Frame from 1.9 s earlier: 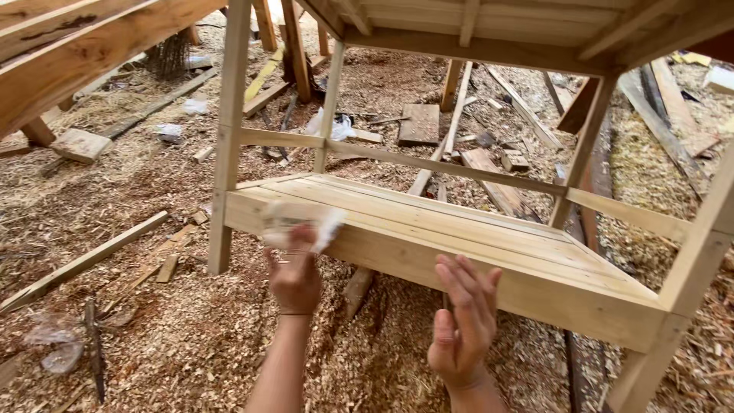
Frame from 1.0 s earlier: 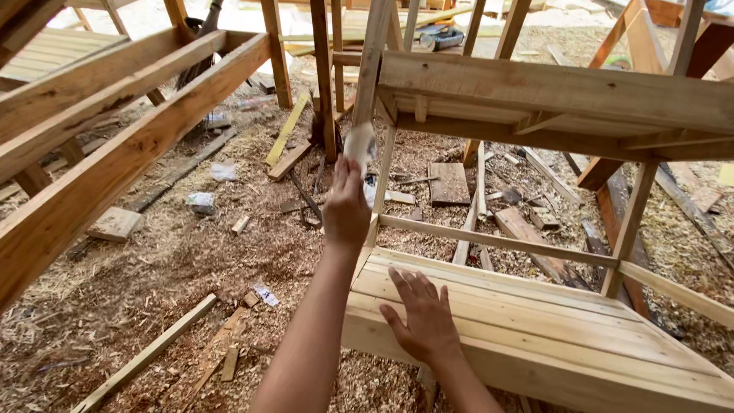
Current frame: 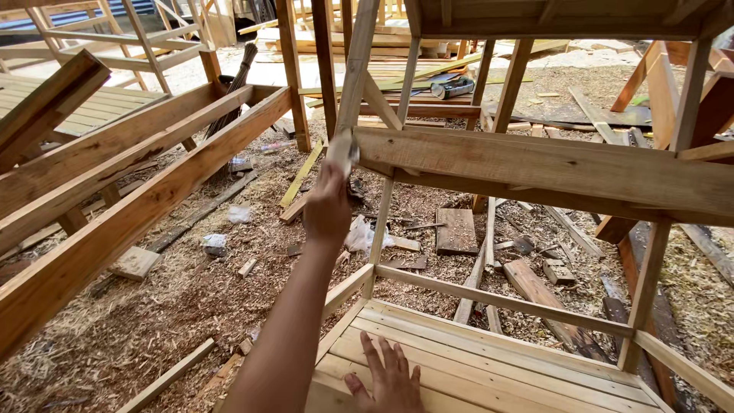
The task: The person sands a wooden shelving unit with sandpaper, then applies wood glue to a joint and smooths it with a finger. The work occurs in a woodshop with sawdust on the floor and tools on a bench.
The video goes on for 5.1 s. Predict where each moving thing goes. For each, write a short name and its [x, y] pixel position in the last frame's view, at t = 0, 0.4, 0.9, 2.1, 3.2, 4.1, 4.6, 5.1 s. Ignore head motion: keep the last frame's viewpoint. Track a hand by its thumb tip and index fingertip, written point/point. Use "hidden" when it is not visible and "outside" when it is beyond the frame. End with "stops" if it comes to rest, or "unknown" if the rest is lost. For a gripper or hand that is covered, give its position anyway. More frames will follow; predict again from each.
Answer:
orange sandpaper with white backing: [342, 151] [318, 294] [331, 223] [325, 252] [324, 255] [321, 236] [304, 238] [318, 213]
left hand: [340, 177]/[335, 165] [317, 308]/[315, 283] [330, 252]/[327, 234] [322, 280]/[317, 260] [322, 281]/[321, 260] [314, 268]/[321, 255] [306, 266]/[316, 249] [331, 264]/[328, 256]
right hand: [346, 375]/[365, 334] [350, 376]/[370, 333] [353, 354]/[371, 307] [399, 216]/[422, 149] [386, 329]/[407, 290] [394, 335]/[390, 308] [394, 335]/[392, 309] [400, 335]/[398, 310]

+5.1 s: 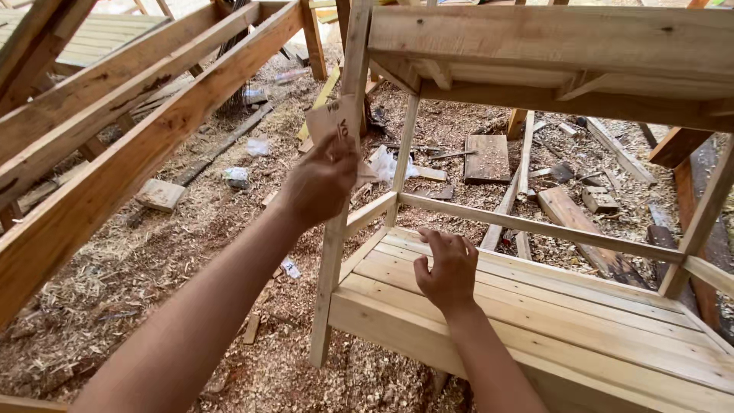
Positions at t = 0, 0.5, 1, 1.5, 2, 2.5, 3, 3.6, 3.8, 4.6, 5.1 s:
orange sandpaper with white backing: [334, 126] [342, 266] [327, 286] [318, 205] [416, 208] [357, 223] [398, 189] [368, 216] [373, 214] [382, 205] [378, 235]
left hand: [350, 184]/[347, 175] [346, 255]/[328, 245] [323, 306]/[339, 290] [318, 208]/[339, 221] [408, 208]/[411, 201] [338, 234]/[322, 225] [337, 232]/[324, 224] [336, 235]/[316, 216] [339, 235]/[321, 218] [341, 233]/[333, 224] [339, 234]/[343, 228]
right hand: [424, 257]/[422, 233] [426, 258]/[423, 232] [425, 259]/[421, 234] [416, 258]/[413, 237] [414, 226]/[422, 200] [355, 218]/[350, 218] [387, 197]/[389, 212] [368, 221]/[360, 216] [376, 213]/[385, 232] [381, 207]/[383, 233] [369, 242]/[352, 249]

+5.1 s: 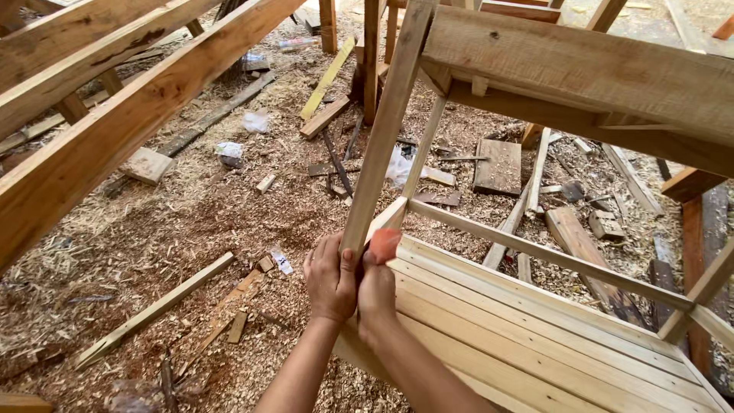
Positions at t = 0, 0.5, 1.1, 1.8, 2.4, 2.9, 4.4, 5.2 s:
orange sandpaper with white backing: [384, 244] [395, 214] [393, 256] outside [644, 206] outside [448, 172] [453, 142]
left hand: [347, 247]/[349, 236] [361, 250]/[348, 240] [336, 276]/[320, 282] [673, 207]/[643, 141] [627, 162]/[597, 149] [514, 117]/[501, 121] [474, 98]/[475, 76] [389, 81]/[394, 100]
right hand: [373, 251]/[354, 256] [398, 208]/[376, 238] [403, 258]/[387, 261] outside [613, 226]/[608, 218] [723, 220]/outside [443, 208]/[433, 199] [418, 145]/[409, 135]

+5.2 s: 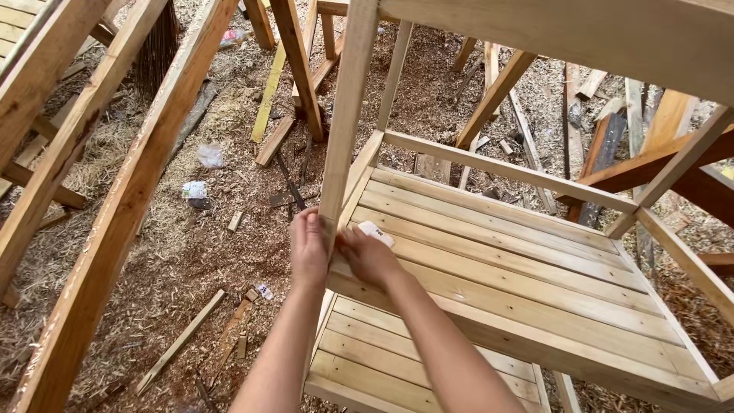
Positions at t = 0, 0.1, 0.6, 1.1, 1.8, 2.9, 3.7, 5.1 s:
orange sandpaper with white backing: [372, 235] [389, 256] [389, 251] [369, 241] [371, 235] [373, 243] [454, 287] [447, 273]
left hand: [313, 219]/[321, 215] [318, 212]/[327, 207] [327, 230]/[325, 223] [322, 232]/[312, 208] [319, 234]/[314, 210] [321, 229]/[322, 213] [323, 231]/[333, 206] [412, 297]/[414, 271]
right hand: [344, 246]/[338, 229] [371, 273]/[357, 259] [364, 268]/[353, 255] [342, 260]/[337, 247] [343, 244]/[343, 242] [343, 266]/[337, 260] [442, 310]/[439, 289] [444, 298]/[441, 284]

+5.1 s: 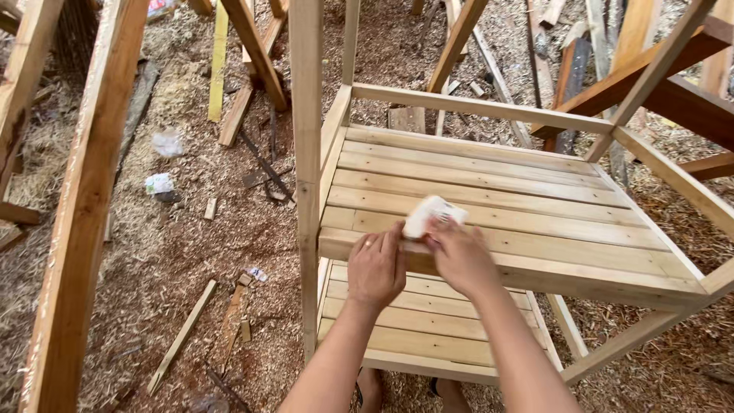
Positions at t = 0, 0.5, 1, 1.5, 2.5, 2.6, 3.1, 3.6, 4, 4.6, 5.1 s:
orange sandpaper with white backing: [434, 219] [473, 227] [533, 246] [490, 241] [588, 272] [622, 279] outside outside outside outside outside
left hand: [402, 247]/[401, 220] [400, 253]/[392, 228] [381, 242]/[383, 220] [396, 226]/[396, 211] [586, 253]/[570, 229] [608, 252]/[591, 224] [724, 332]/[720, 285] outside outside outside outside
right hand: [434, 243]/[429, 231] [465, 251]/[462, 239] [511, 249]/[506, 237] [475, 260]/[470, 245] [559, 292]/[548, 276] [603, 294]/[595, 276] outside outside outside outside outside

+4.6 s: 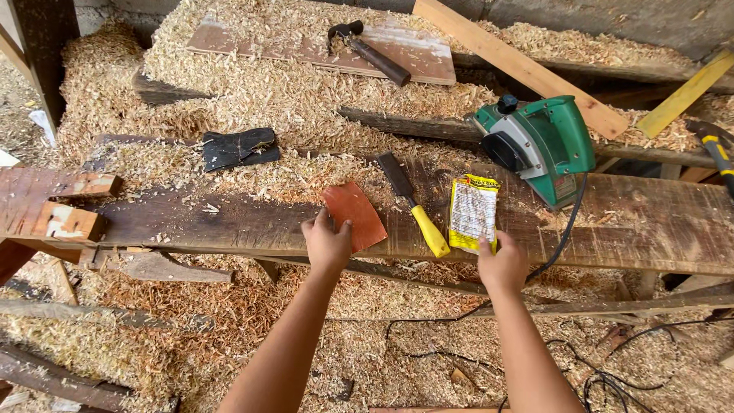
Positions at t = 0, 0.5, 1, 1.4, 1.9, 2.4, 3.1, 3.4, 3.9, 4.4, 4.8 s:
orange sandpaper with white backing: [354, 216] [355, 214] [339, 199] stops
yellow wood glue pouch: [474, 213] [479, 212] [250, 266] outside outside outside outside outside outside outside outside
left hand: [346, 220]/[323, 206] [365, 252]/[360, 230] [261, 300]/[265, 297] outside outside outside outside outside outside outside outside
right hand: [480, 242]/[498, 232] [491, 234]/[490, 235] [288, 290]/[286, 278] outside outside outside outside outside outside outside outside

